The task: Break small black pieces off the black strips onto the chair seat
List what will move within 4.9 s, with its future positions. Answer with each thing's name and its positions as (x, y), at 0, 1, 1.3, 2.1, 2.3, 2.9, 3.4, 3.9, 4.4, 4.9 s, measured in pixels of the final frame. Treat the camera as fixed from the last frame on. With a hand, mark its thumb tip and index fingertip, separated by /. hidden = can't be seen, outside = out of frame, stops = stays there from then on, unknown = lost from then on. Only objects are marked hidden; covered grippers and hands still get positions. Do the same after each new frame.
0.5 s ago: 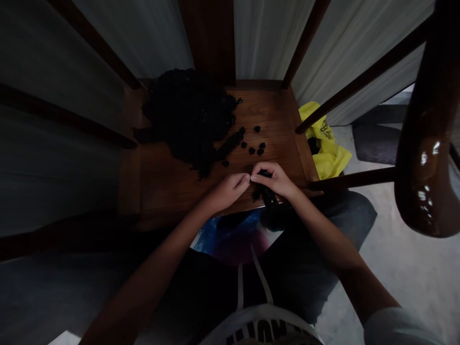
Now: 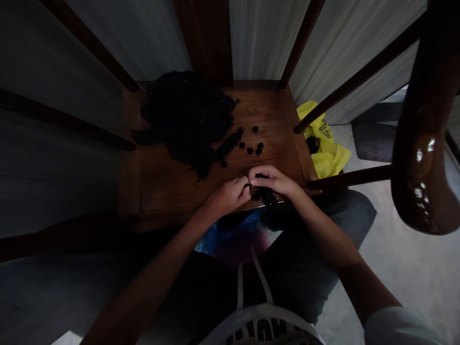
black strip with small pieces attached: (264, 194) (266, 193) (267, 193) (267, 198) (271, 198) (267, 191) (260, 185) (257, 171) (253, 174) (244, 184)
left hand: (248, 188)/(248, 191) (252, 179)/(242, 191) (250, 180)/(239, 191) (251, 192)/(243, 200) (240, 191)/(242, 197) (242, 180)/(243, 175) (260, 189)/(253, 168) (254, 184)/(253, 176) (251, 187)/(248, 172) (242, 186)/(244, 176)
right hand: (250, 182)/(254, 185) (253, 180)/(256, 185) (253, 182)/(257, 186) (255, 186)/(256, 189) (256, 180)/(256, 184) (252, 178)/(249, 177) (256, 154)/(252, 157) (263, 143)/(261, 149) (262, 147)/(258, 143) (245, 189)/(245, 184)

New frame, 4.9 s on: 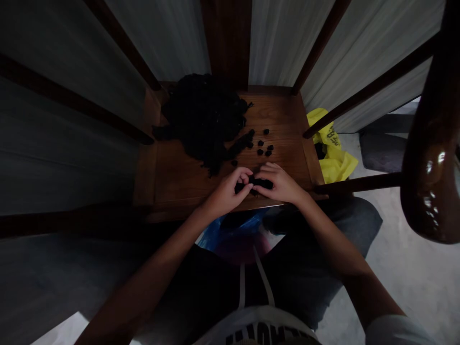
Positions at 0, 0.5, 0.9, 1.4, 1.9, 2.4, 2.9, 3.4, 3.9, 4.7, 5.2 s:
black strip with small pieces attached: (254, 183) (259, 182) (257, 195) (262, 186) (255, 185) (253, 182) (252, 179) (253, 184) (255, 188) (251, 189) (249, 189)
left hand: (252, 185)/(254, 176) (252, 196)/(244, 199) (255, 189)/(259, 172) (261, 184)/(261, 186) (259, 189)/(258, 189) (258, 188)/(253, 191) (256, 181)/(254, 185) (254, 184)/(254, 183) (254, 189)/(259, 192) (249, 184)/(250, 190) (257, 183)/(258, 186)
right hand: (254, 188)/(254, 183) (272, 171)/(273, 163) (270, 179)/(269, 172) (269, 173)/(274, 172) (263, 184)/(258, 176) (258, 184)/(260, 188) (256, 184)/(255, 189) (256, 186)/(254, 180) (258, 191)/(258, 193) (258, 184)/(255, 190) (256, 187)/(249, 183)

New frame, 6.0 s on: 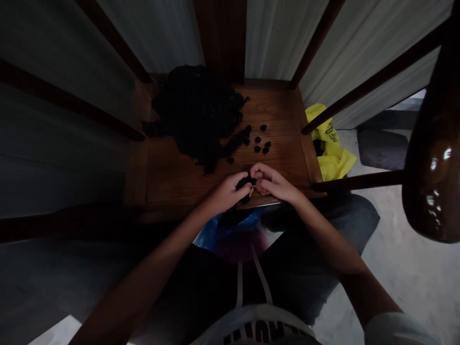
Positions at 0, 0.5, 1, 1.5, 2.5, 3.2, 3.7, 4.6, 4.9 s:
black strip with small pieces attached: (245, 186) (244, 188) (242, 192) (248, 182) (232, 187) (242, 182) (241, 180) (242, 183) (243, 183)
small black piece: hidden hidden hidden hidden (259, 173) (258, 139) stops
left hand: (251, 185)/(252, 191) (253, 187)/(251, 192) (254, 187)/(249, 188) (257, 185)/(258, 173) (236, 165)/(237, 177) (252, 170)/(250, 169) (252, 177)/(249, 173) (248, 183)/(246, 188) (252, 183)/(248, 189)
right hand: (256, 183)/(254, 179) (253, 183)/(257, 193) (257, 186)/(265, 192) (256, 176)/(263, 190) (257, 173)/(266, 175) (262, 152)/(268, 151) (252, 181)/(259, 183) (248, 190)/(259, 185) (250, 191)/(263, 186)

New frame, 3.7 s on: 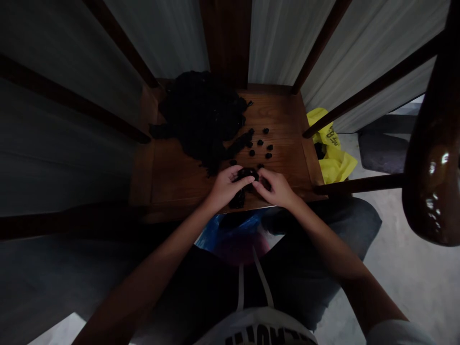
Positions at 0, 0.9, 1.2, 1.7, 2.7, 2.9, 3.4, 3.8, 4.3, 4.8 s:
black strip with small pieces attached: (244, 182) (244, 185) (245, 186) (245, 186) (245, 186) (244, 187) (244, 190) (244, 198) (235, 202) (240, 194)
small black piece: hidden hidden hidden hidden hidden hidden hidden hidden (275, 177) (271, 166)
left hand: (255, 179)/(251, 175) (250, 185)/(248, 190) (254, 185)/(250, 191) (252, 182)/(252, 184) (255, 185)/(253, 185) (252, 184)/(252, 177) (255, 188)/(259, 181) (254, 187)/(250, 196) (250, 181)/(241, 191) (249, 177)/(251, 180)
right hand: (254, 184)/(261, 185) (250, 192)/(261, 188) (253, 193)/(265, 189) (254, 186)/(260, 190) (256, 184)/(258, 192) (256, 184)/(257, 192) (259, 184)/(259, 192) (255, 190)/(261, 196) (270, 178)/(277, 186) (265, 162)/(266, 159)

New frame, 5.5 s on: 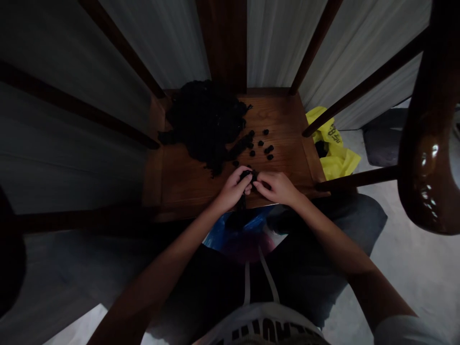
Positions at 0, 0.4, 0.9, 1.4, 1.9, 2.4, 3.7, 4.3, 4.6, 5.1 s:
left hand: (256, 176)/(252, 173) (254, 179)/(253, 174) (254, 181)/(253, 175) (255, 183)/(256, 178) (258, 180)/(255, 188) (252, 192)/(250, 200) (254, 184)/(248, 195) (256, 180)/(253, 179) (254, 178)/(251, 179) (254, 180)/(250, 183)
right hand: (256, 185)/(262, 189) (254, 187)/(260, 188) (255, 186)/(259, 189) (255, 188)/(258, 190) (258, 183)/(262, 186) (259, 192)/(268, 196) (258, 187)/(253, 181) (258, 179)/(259, 176) (257, 177)/(259, 175) (256, 183)/(257, 179)

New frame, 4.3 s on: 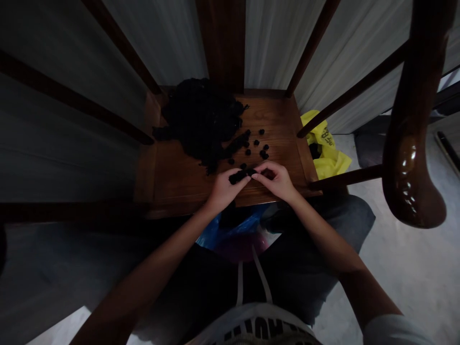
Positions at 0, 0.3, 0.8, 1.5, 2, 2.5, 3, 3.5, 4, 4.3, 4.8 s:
left hand: (251, 178)/(249, 177) (249, 176)/(246, 177) (250, 177)/(245, 181) (247, 182)/(244, 184) (245, 179)/(246, 182) (243, 177)/(245, 180) (248, 179)/(250, 181) (248, 178)/(246, 188) (248, 184)/(245, 192) (244, 181)/(243, 189) (253, 185)/(254, 164)
right hand: (253, 176)/(254, 174) (253, 175)/(254, 173) (251, 180)/(253, 176) (250, 183)/(248, 185) (248, 181)/(247, 184) (250, 181)/(251, 180) (253, 179)/(250, 180) (248, 183)/(249, 182) (250, 184)/(249, 182) (253, 181)/(246, 178) (252, 179)/(248, 182)

